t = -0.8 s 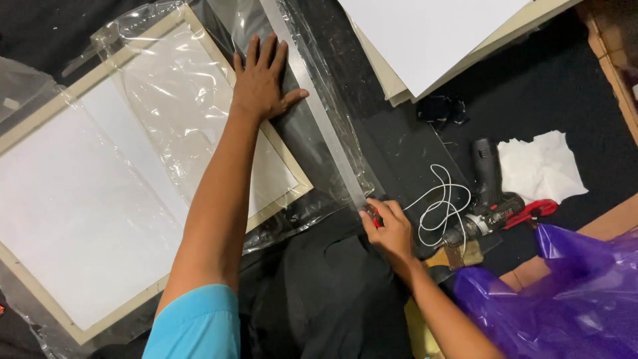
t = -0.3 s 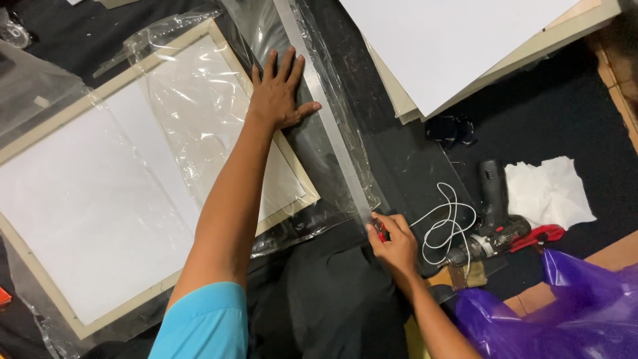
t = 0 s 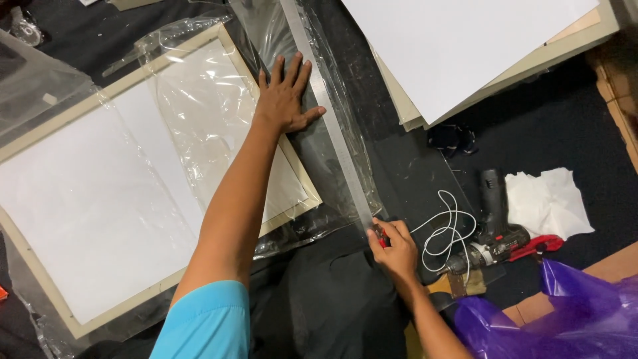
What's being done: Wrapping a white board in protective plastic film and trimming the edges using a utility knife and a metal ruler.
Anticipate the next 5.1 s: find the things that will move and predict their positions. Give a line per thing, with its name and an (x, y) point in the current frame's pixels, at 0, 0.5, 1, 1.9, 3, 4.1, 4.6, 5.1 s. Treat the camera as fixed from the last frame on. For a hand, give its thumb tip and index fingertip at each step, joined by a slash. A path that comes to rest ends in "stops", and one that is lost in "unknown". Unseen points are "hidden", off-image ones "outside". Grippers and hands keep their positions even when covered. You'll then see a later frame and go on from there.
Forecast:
red utility knife: (381, 235) (333, 140) (292, 15) (291, 29) (327, 127) (353, 193) (356, 198) (391, 245)
long metal ruler: (328, 113) (326, 110) (325, 118) (325, 121) (324, 126) (327, 132) (326, 135) (332, 141)
left hand: (325, 109)/(308, 61) (323, 110)/(300, 49) (322, 123)/(297, 38) (322, 121)/(295, 37) (319, 120)/(293, 37) (327, 129)/(310, 91) (344, 165)/(319, 118) (350, 166)/(319, 116)
right hand: (371, 234)/(376, 221) (337, 133)/(333, 110) (310, 35)/(308, 11) (314, 49)/(310, 26) (344, 149)/(342, 122) (360, 219)/(352, 186) (362, 220)/(354, 188) (393, 264)/(385, 234)

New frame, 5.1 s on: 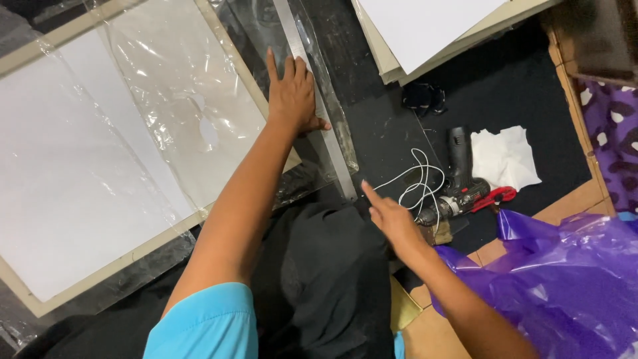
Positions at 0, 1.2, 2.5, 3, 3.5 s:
red utility knife: (371, 192) (398, 113) (354, 142) (309, 177) (232, 237)
long metal ruler: (314, 95) (312, 88) (286, 73) (117, 181) (117, 181)
clear plastic film sheet: (189, 95) (189, 95) (189, 107) (179, 129) (145, 115)
narrow clear plastic strip: (337, 115) (365, 82) (329, 62) (329, 62) hidden
left hand: (329, 125)/(299, 73) (323, 117)/(307, 80) (111, 193)/(119, 189) (62, 219)/(69, 198) outside
right hand: (372, 214)/(365, 185) (393, 127)/(402, 122) (356, 153)/(362, 141) (107, 123)/(2, 129) outside

